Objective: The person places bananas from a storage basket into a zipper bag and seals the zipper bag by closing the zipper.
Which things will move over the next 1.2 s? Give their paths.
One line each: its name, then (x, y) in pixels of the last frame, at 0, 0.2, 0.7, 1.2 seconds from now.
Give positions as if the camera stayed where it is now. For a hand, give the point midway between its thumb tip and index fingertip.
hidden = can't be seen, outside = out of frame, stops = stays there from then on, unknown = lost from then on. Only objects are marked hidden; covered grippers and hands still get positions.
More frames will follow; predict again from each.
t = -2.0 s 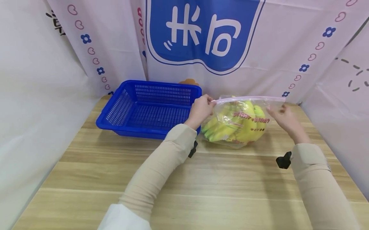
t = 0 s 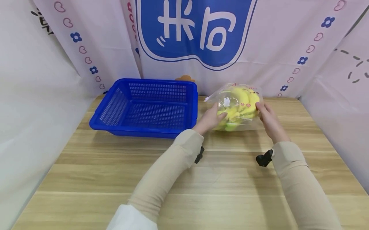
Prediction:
clear zipper bag of bananas: (237, 107) (238, 108) (245, 107) (248, 107)
left hand: (218, 107) (220, 107) (226, 108) (227, 111)
right hand: (249, 103) (255, 100) (266, 100) (268, 102)

